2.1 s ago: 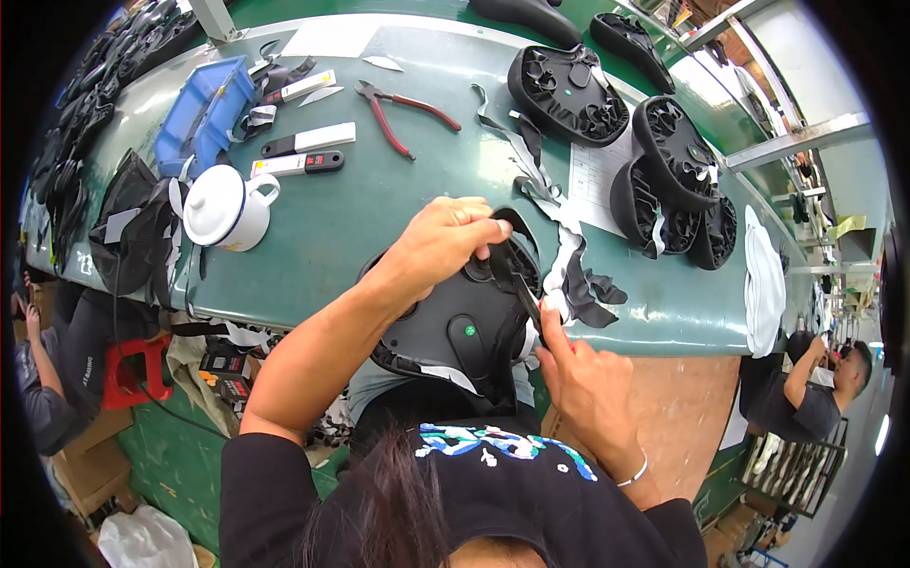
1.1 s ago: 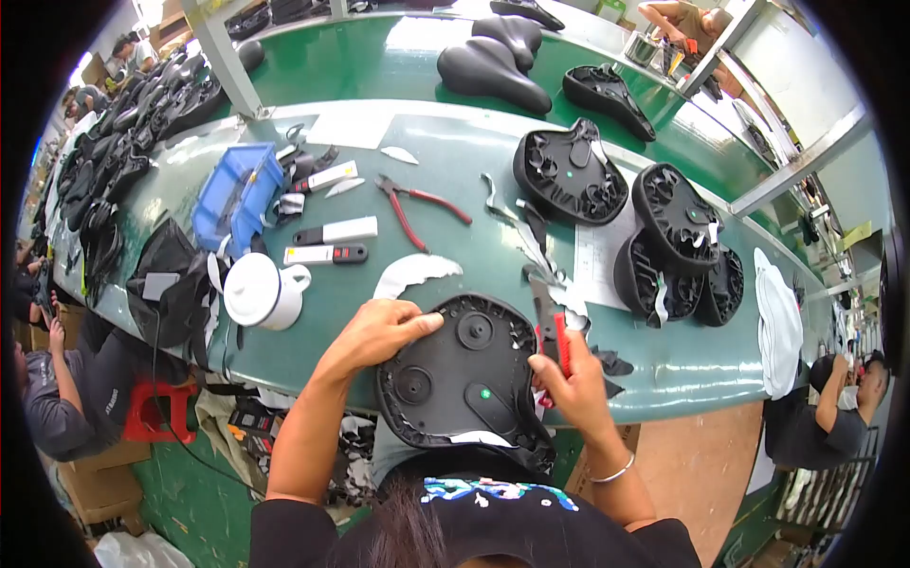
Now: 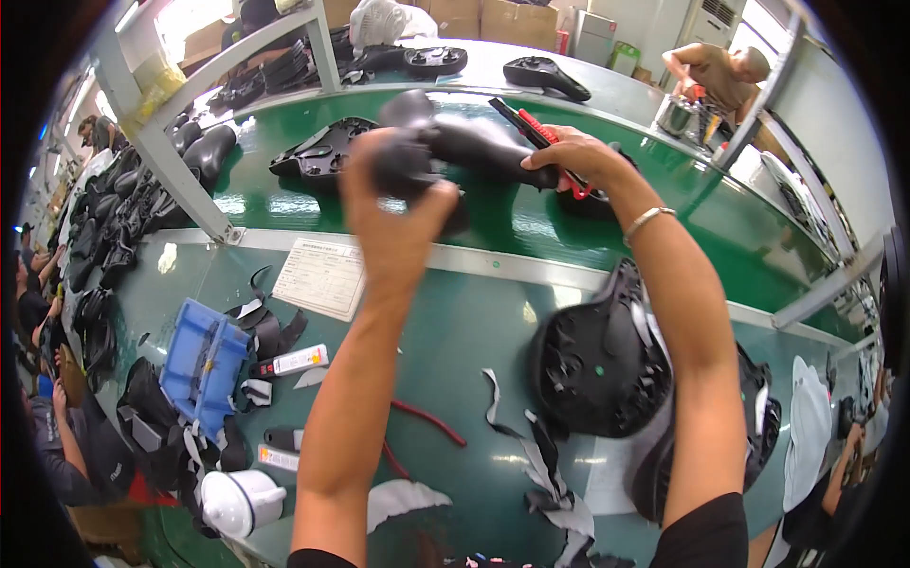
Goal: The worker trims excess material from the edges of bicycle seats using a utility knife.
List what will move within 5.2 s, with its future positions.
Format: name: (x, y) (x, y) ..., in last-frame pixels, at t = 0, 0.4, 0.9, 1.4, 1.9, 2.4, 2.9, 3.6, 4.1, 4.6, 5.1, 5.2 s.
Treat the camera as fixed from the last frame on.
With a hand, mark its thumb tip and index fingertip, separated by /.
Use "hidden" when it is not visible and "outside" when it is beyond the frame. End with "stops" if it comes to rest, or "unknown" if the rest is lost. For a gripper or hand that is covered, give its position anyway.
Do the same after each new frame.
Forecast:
red utility knife: (540, 138) (644, 184) (661, 209) (487, 530) outside outside outside outside outside (631, 533) (538, 567) (529, 566)
red-handled cutting pliers: (408, 429) (408, 429) (408, 429) (408, 429) (419, 417) (384, 567) outside (247, 363) (414, 423) stops
black bicycle seat: (405, 170) (425, 514) (480, 525) outside outside outside outside outside outside (530, 546) outside outside
black bicycle seat: (469, 138) (477, 264) stops
black bicycle seat: (594, 187) (594, 187) (608, 185) (689, 309) stops
left hand: (446, 196)/(410, 146) (299, 476)/(337, 413) (437, 462)/(439, 415) (482, 540)/(495, 499) outside/(353, 557) outside/(352, 562) outside (314, 567)/(341, 555) outside/(307, 543) (497, 490)/(482, 451) (353, 548)/(331, 524) outside/(368, 546)
right hand: (532, 167)/(548, 155) (617, 183)/(618, 179) (638, 187)/(642, 191) (509, 563)/(492, 506) (404, 419)/(415, 419) outside outside (269, 394)/(287, 379) outside/(352, 528) (615, 544)/(624, 524) outside/(535, 552) outside/(526, 551)

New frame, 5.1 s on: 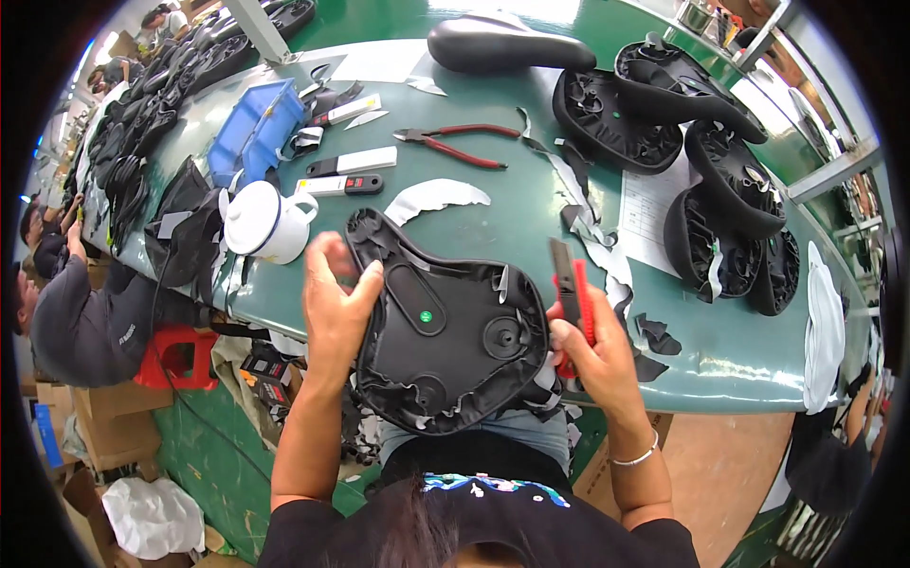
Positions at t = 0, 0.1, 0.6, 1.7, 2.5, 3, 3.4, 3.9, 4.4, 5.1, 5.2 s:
red utility knife: (572, 301) (562, 293) (567, 330) (551, 375) (519, 344) (533, 339) (534, 291) (570, 343) (576, 410) (632, 306) (591, 348)
black bicycle seat: (444, 329) (448, 339) (440, 343) (437, 341) (434, 306) (447, 278) (476, 368) (476, 374) outside stops
curved white fabric scrap: (434, 196) (434, 196) (434, 196) (434, 196) (434, 196) (434, 196) (434, 196) (434, 196) (434, 196) (482, 238) (461, 296)
bunch of black and white trimmings: (609, 270) (609, 270) (609, 270) (609, 270) (609, 270) (609, 270) (609, 270) (609, 270) (609, 270) (600, 294) (547, 325)
long black trim strip: (542, 380) (542, 380) (542, 380) (421, 280) (338, 207) (422, 177) (362, 297) (469, 301) (309, 219) (386, 235) (474, 259)
left hand: (373, 257)/(354, 238) (423, 268)/(393, 234) (506, 323)/(473, 325) (387, 247)/(366, 285) (339, 161)/(355, 198) (437, 174)/(431, 200) (339, 253)/(414, 289) (473, 320)/(463, 294) (151, 212)/(178, 211) (451, 275)/(474, 260) (449, 348)/(494, 327)
right hand: (560, 322)/(567, 282) (551, 317)/(558, 275) (572, 368)/(581, 304) (564, 417)/(569, 366) (535, 379)/(543, 322) (558, 367)/(551, 318) (583, 311)/(542, 274) (595, 379)/(577, 324) (568, 444)/(591, 394) (612, 325)/(622, 299) (585, 354)/(583, 326)

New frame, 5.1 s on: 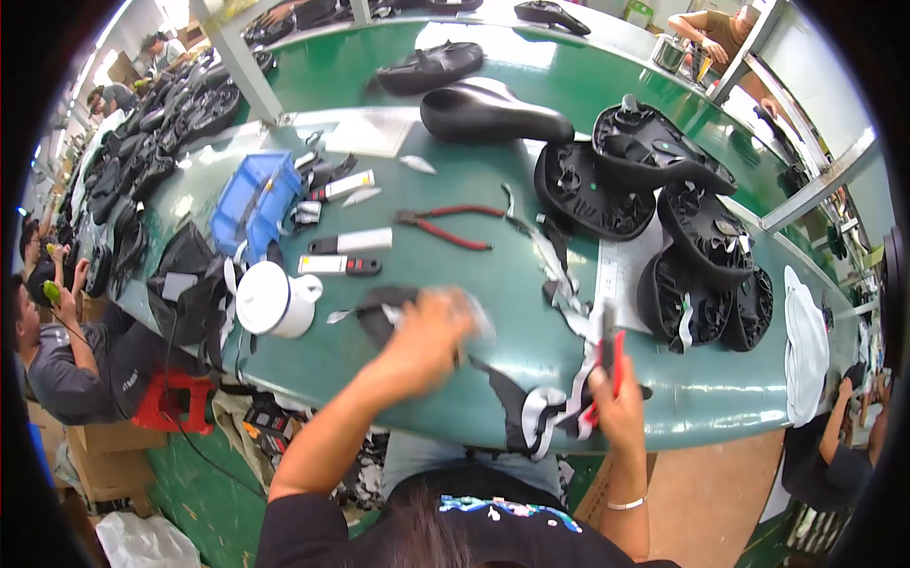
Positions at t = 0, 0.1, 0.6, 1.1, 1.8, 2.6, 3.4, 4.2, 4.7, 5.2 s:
red utility knife: (609, 362) (572, 404) (574, 396) (581, 380) (548, 413) (531, 348) (542, 373) (562, 397) (568, 420) (578, 478)
black bicycle seat: (486, 114) (486, 114) (489, 108) (459, 348) (454, 374) (434, 400) (455, 387) (481, 426) (479, 438) (483, 418)
curved white fabric scrap: (472, 315) (457, 370) hidden hidden hidden hidden hidden hidden hidden hidden
bunch of black and white trimmings: (576, 362) (526, 401) hidden hidden hidden hidden hidden hidden hidden hidden
long black trim strip: (387, 312) (466, 336) (487, 259) stops
black and white trim strip: hidden hidden hidden hidden (527, 387) (501, 380) (482, 321) (311, 366) (518, 355) (276, 273)
left hand: (446, 348)/(465, 334) (448, 414)/(486, 395) (512, 128)/(522, 92) (405, 244)/(427, 252) (429, 297)/(428, 300) (492, 378)/(481, 349) (489, 319)/(477, 306) (188, 321)/(227, 368) (523, 321)/(511, 343) (260, 323)/(274, 320)
right hand: (590, 381)/(600, 355) (566, 409)/(564, 384) (560, 405)/(564, 391) (566, 392)/(580, 360) (559, 449)/(556, 409) (515, 395)/(526, 341) (552, 395)/(555, 350) (592, 426)/(561, 394) (591, 455)/(581, 413) (557, 493)/(586, 449)

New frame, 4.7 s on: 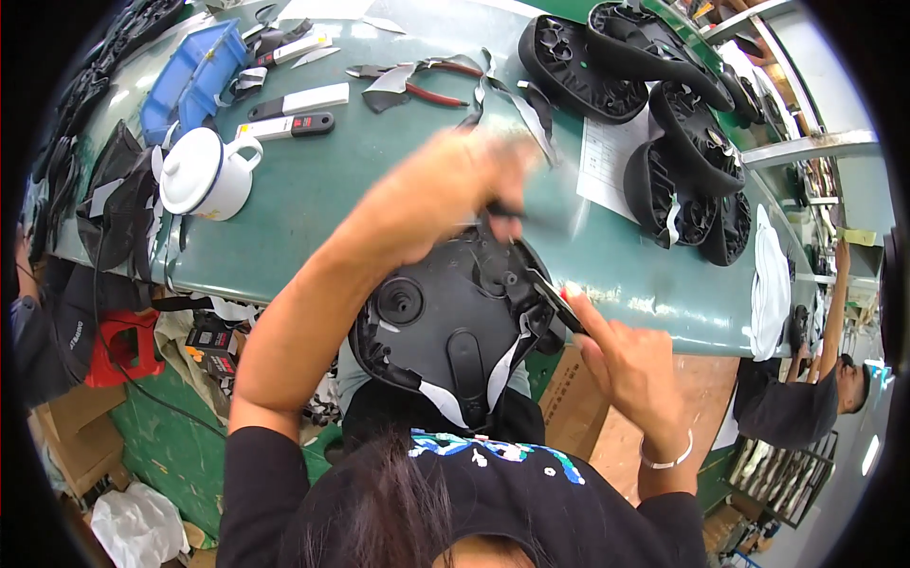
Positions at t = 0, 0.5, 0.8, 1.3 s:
red utility knife: (557, 302) (567, 373) (574, 207) (528, 333)
black bicycle seat: (452, 324) (454, 299) (454, 258) (437, 252)
black and white trim strip: (505, 216) (205, 113) (309, 238) (285, 224)
left hand: (527, 160)/(507, 190) (165, 131)/(186, 130) (342, 320)/(317, 283) (479, 302)/(478, 290)
right hand: (582, 346)/(574, 294) (546, 391)/(573, 340) (541, 219)/(579, 184) (554, 339)/(542, 309)

